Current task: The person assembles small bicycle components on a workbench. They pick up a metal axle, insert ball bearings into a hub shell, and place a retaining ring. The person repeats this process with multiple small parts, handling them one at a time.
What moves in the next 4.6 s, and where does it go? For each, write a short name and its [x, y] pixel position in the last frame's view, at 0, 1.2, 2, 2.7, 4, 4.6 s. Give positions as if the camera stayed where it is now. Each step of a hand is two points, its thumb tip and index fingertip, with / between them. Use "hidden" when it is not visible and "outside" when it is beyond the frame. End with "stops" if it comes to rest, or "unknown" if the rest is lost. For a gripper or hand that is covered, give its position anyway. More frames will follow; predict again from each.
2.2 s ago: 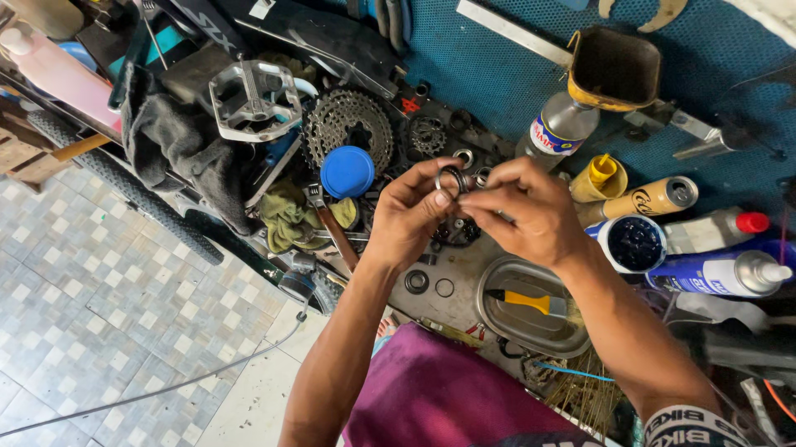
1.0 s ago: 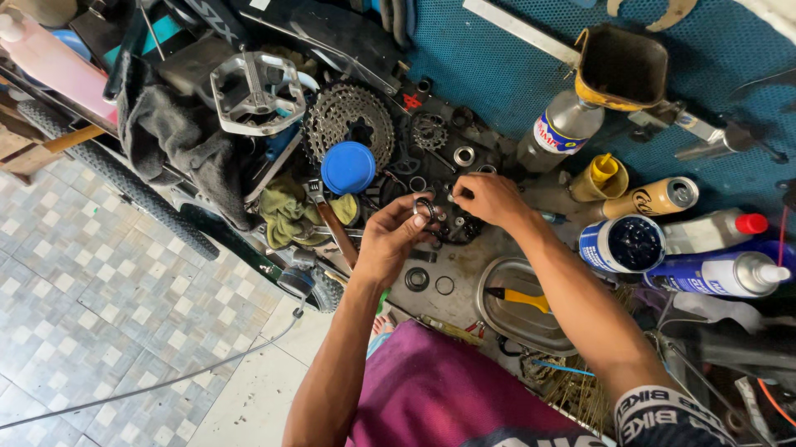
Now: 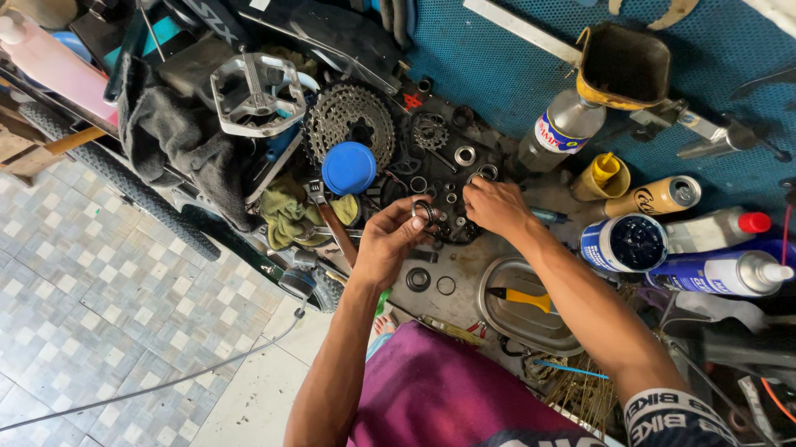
silver ring-shaped bearing: [422, 214] [423, 210] [418, 210] [418, 212] [432, 226] [432, 226]
left hand: [419, 220]/[425, 198] [419, 216]/[428, 196] [414, 216]/[423, 198] [414, 217]/[422, 199] [430, 246]/[440, 206] [425, 244]/[438, 204]
right hand: [468, 209]/[472, 201] [487, 203]/[483, 195] [477, 210]/[480, 204] [472, 212]/[474, 205] [451, 246]/[439, 231] [457, 248]/[437, 229]

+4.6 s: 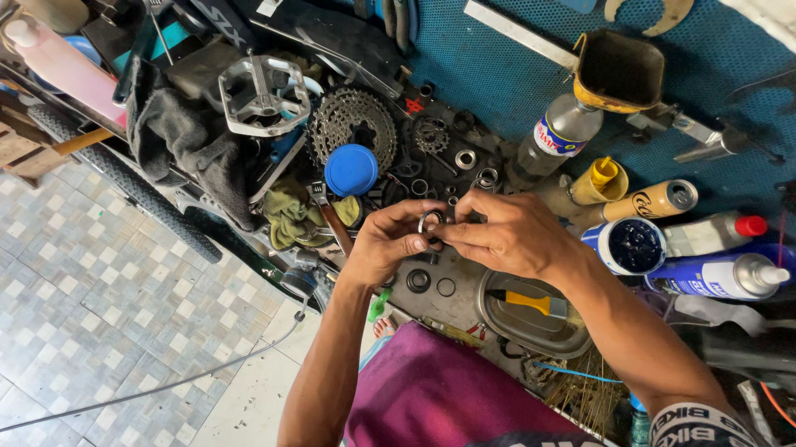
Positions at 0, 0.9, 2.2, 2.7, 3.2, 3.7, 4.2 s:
silver ring-shaped bearing: [432, 225] [457, 184] [425, 199] [430, 208] [429, 209] [442, 223] [444, 226]
left hand: [425, 243]/[438, 204] [444, 192]/[462, 169] [417, 203]/[428, 190] [424, 219]/[433, 190] [424, 217]/[432, 190] [440, 245]/[445, 203] [440, 249]/[446, 206]
right hand: [456, 247]/[437, 228] [467, 215]/[472, 202] [467, 213]/[468, 207] [468, 214]/[466, 200] [468, 212]/[473, 203] [469, 210]/[472, 205] [469, 212]/[479, 198]

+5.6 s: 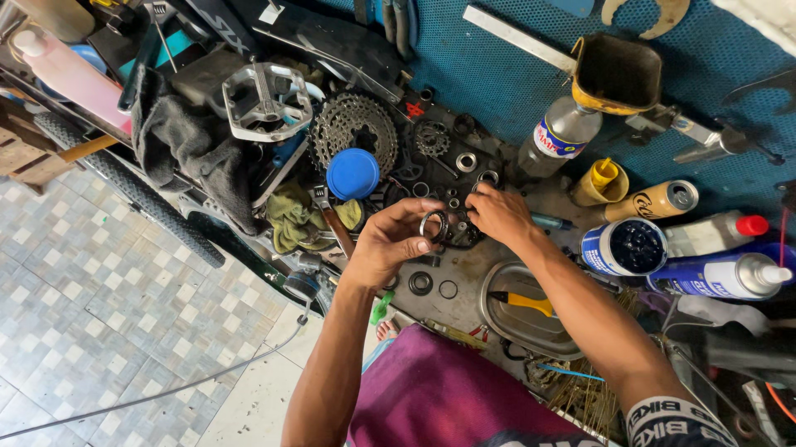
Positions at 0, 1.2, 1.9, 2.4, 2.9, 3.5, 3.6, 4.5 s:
silver ring-shaped bearing: [434, 226] [434, 224] [441, 235] [458, 237] [488, 235] [482, 226] [480, 222] [461, 221]
left hand: [428, 245]/[436, 206] [435, 248]/[433, 204] [441, 257]/[443, 216] [459, 261]/[464, 216] [484, 257]/[492, 219] [474, 240]/[482, 204] [472, 241]/[480, 202] [457, 243]/[461, 200]
right hand: [470, 216]/[471, 207] [451, 231]/[456, 222] [454, 235]/[455, 225] [466, 234]/[462, 225] [567, 252]/[582, 218] [620, 295]/[645, 256] [624, 285]/[650, 251] [504, 287]/[478, 235]

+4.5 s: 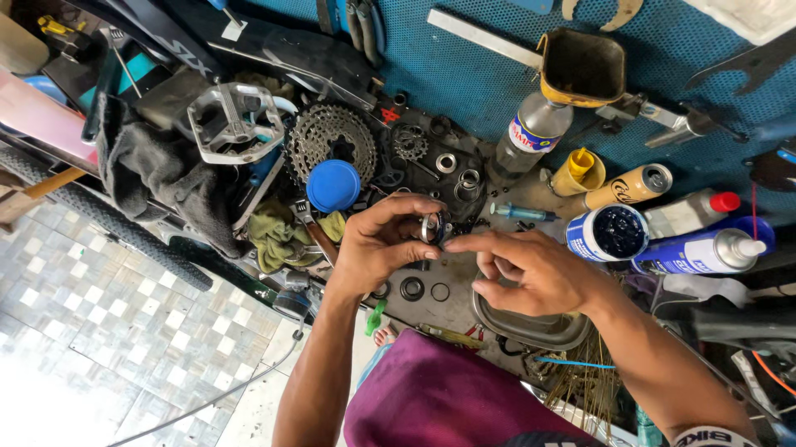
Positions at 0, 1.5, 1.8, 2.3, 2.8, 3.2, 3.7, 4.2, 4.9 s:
silver ring-shaped bearing: [432, 228] [448, 215] [446, 213] [429, 218] [413, 223] [412, 219] [415, 217] [415, 219] [446, 214]
left hand: [430, 250]/[430, 207] [442, 224]/[445, 197] [446, 231]/[443, 189] [405, 213]/[439, 200] [389, 221]/[417, 210] [400, 219]/[412, 198] [414, 230]/[414, 194] [417, 243]/[409, 199] [443, 226]/[441, 196]
right hand: [480, 289]/[450, 240] [604, 282]/[615, 233] [612, 285]/[626, 240] [526, 263]/[506, 207] [462, 258]/[417, 208] [464, 253]/[427, 218] [455, 254]/[423, 218] [452, 280]/[421, 228] [617, 278]/[627, 227]

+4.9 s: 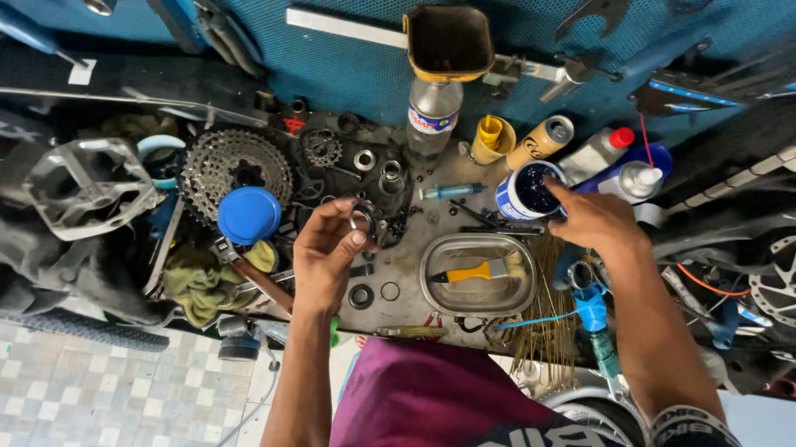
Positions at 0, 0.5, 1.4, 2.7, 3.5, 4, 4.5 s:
silver ring-shaped bearing: [362, 222] [365, 216] [341, 242] [331, 244] [320, 235] [344, 256] [308, 262]
left hand: [363, 236]/[352, 206] [366, 235]/[352, 204] [342, 259]/[329, 218] [341, 267]/[318, 233] [325, 246]/[306, 218] [341, 257]/[333, 239] [298, 275]/[295, 247]
right hand: [548, 231]/[545, 179] [541, 232]/[538, 189] [418, 237]/[350, 237] [402, 314]/[345, 255] [392, 282]/[347, 231] [381, 310]/[353, 245] [411, 204]/[400, 173]

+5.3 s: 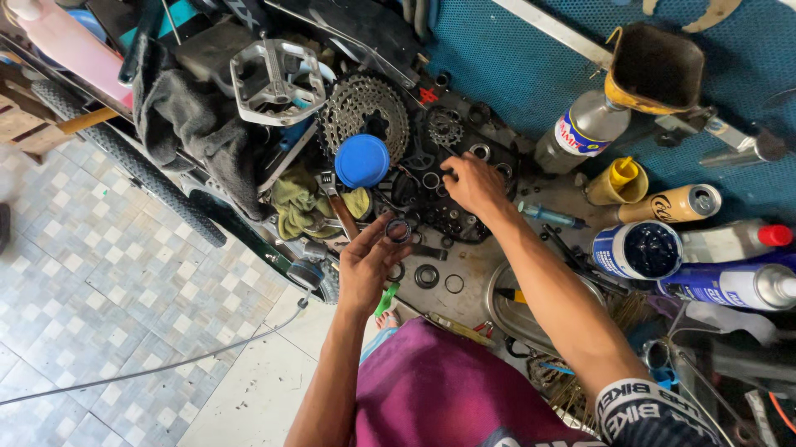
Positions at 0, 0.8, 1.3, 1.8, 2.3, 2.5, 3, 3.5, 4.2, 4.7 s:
silver ring-shaped bearing: [398, 231] [396, 216] [405, 211] [399, 218] [403, 217] [403, 218] [409, 240] [422, 265] [434, 254] [417, 245]
thin dark retaining ring: hidden hidden [407, 209] [400, 215] [405, 213] [404, 215] [409, 239] [422, 263] [434, 253] [417, 245]
left hand: [386, 238]/[388, 217] [384, 223]/[387, 199] [392, 220]/[394, 194] [390, 225]/[393, 200] [394, 220]/[397, 217] [396, 220]/[397, 216] [402, 249]/[407, 252] [415, 271]/[418, 276] [428, 264]/[429, 260] [405, 247]/[412, 243]
right hand: [445, 178]/[446, 167] [447, 167]/[449, 162] [420, 229]/[416, 220] [407, 221]/[407, 205] [411, 218]/[412, 213] [412, 218]/[413, 212] [413, 251]/[421, 257] [424, 277]/[428, 276] [447, 255]/[450, 258] [478, 196]/[475, 176]

